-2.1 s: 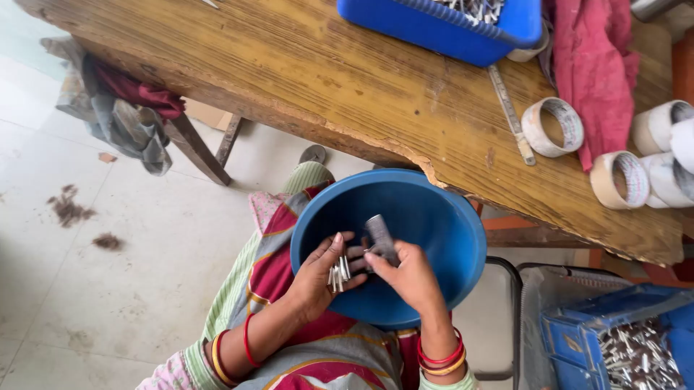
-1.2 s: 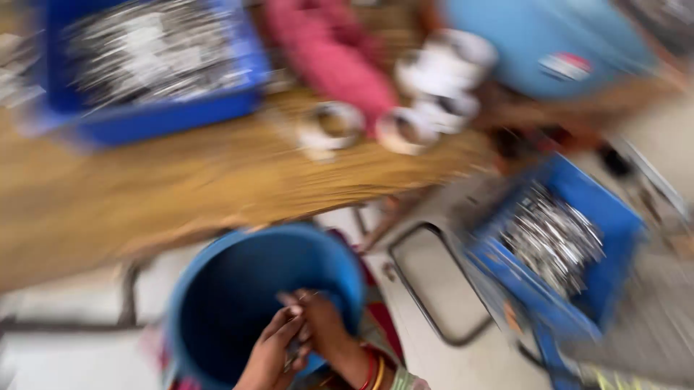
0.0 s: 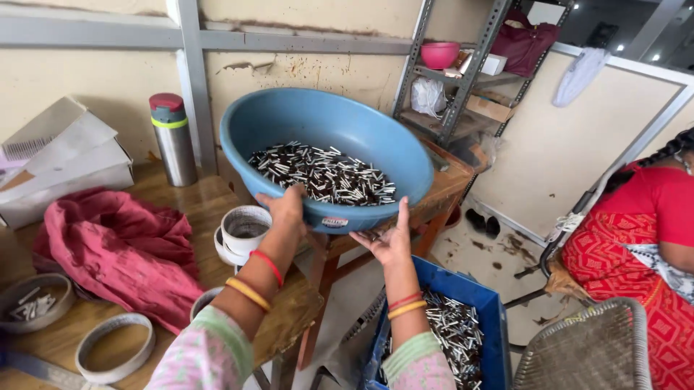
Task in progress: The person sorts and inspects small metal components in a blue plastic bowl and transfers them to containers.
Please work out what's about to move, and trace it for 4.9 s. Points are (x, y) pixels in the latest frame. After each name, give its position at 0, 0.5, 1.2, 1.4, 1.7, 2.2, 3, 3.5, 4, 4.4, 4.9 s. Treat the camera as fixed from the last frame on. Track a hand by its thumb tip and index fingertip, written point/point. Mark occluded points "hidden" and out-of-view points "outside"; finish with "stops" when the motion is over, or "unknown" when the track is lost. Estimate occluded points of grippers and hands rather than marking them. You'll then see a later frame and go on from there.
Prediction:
large light blue basin: (325, 160) (361, 165) outside outside outside outside hidden outside outside outside outside
left hand: (305, 189)/(252, 199) (299, 251)/(283, 226) outside outside outside outside unknown
right hand: (402, 203)/(377, 212) (404, 274)/(402, 271) outside/(371, 382) outside outside outside outside outside outside outside/(226, 343) (184, 317)/(192, 287)

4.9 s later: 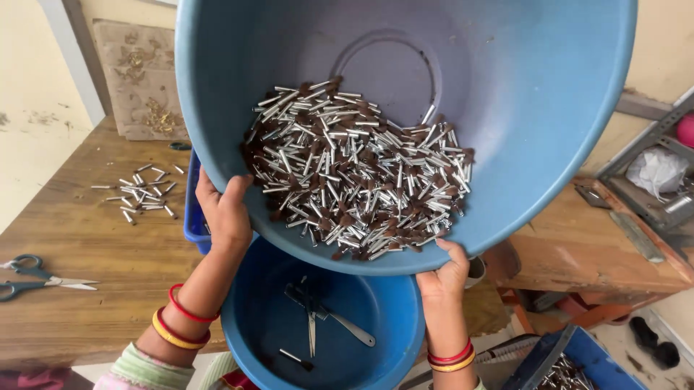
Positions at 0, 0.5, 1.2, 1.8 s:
large light blue basin: (403, 108) (406, 117) (390, 118) (377, 125)
left hand: (244, 177)/(236, 157) (328, 151)/(305, 121) (300, 236)/(306, 198) (319, 230)/(314, 205)

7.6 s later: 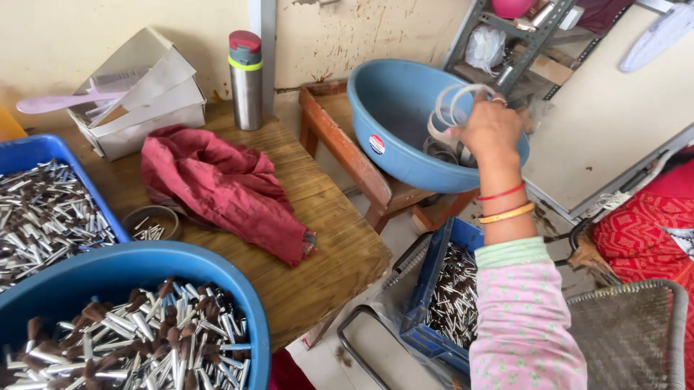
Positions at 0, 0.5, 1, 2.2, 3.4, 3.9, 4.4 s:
rectangular blue tray: (52, 211) (52, 211) (52, 211) (17, 267) outside stops
right hand: (444, 132)/(475, 96) (281, 309)/(263, 308) outside outside/(304, 388) outside outside outside

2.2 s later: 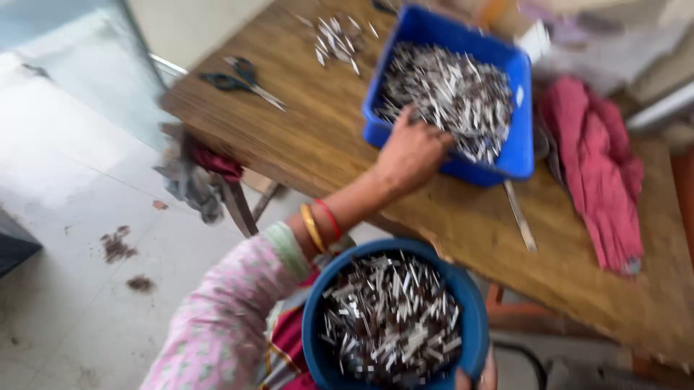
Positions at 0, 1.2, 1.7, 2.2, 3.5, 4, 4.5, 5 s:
small dark blue bowl: (395, 320) (386, 332) (388, 333) (390, 334) (383, 335) (388, 335) (388, 336) (394, 335)
rectangular blue tray: (450, 97) (465, 174) stops
left hand: (442, 157)/(447, 148) (389, 335)/(398, 322) (371, 345)/(380, 335) (369, 337)/(370, 334) (357, 329)/(369, 323) (354, 324)/(362, 322) (361, 325)/(372, 322) (372, 323)/(382, 320)
right hand: (465, 366)/(492, 344) (465, 369)/(478, 329) (467, 378)/(482, 337) (470, 376)/(483, 337) (468, 371)/(484, 336) (473, 368)/(493, 335) (471, 370)/(492, 336) (471, 368)/(481, 342)

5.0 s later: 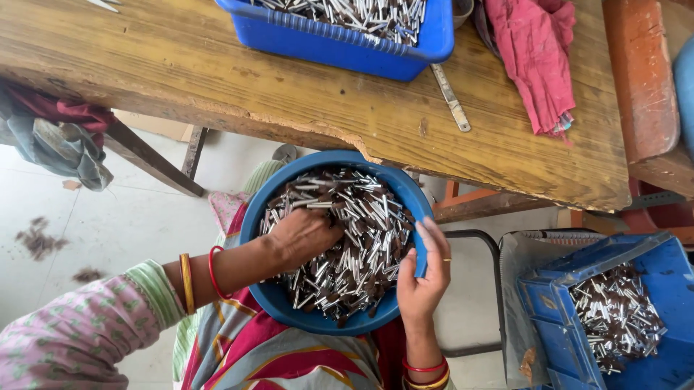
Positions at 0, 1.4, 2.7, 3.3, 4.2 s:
left hand: (319, 237)/(330, 232) (344, 216)/(351, 191) (334, 240)/(342, 224) (356, 241)/(361, 223) (340, 238)/(360, 242)
right hand: (414, 251)/(419, 225) (303, 257)/(306, 243) (345, 235)/(338, 192) (323, 280)/(339, 209) (328, 271)/(350, 214)

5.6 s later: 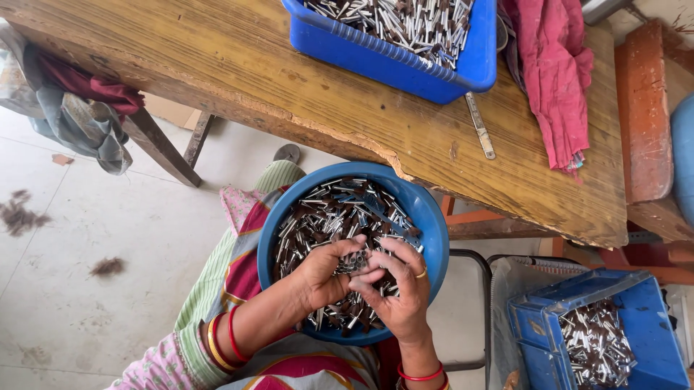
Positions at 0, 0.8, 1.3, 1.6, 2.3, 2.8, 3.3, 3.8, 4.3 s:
bundle of metal-ferruled brush heads: (354, 261) (357, 269) (372, 280) (401, 264) (327, 268) (336, 292) (327, 261) (343, 259) (344, 258)
dark blue comb: (380, 214) (380, 214) (380, 214) (380, 214) (380, 214) (380, 214) (380, 209) (376, 241) (362, 238)
left hand: (356, 242)/(362, 237) (363, 249)/(368, 242) (364, 296)/(377, 247) (379, 284)/(390, 282) (341, 266)/(348, 252) (351, 289)/(359, 257) (334, 248)/(333, 238) (357, 271)/(353, 204) (360, 278)/(357, 201)
right hand: (350, 285)/(379, 249) (343, 292)/(357, 251) (393, 265)/(391, 279) (401, 235)/(392, 261) (378, 221)/(386, 209) (320, 316)/(320, 264) (386, 224)/(385, 210) (377, 250)/(370, 243) (373, 248)/(367, 241)

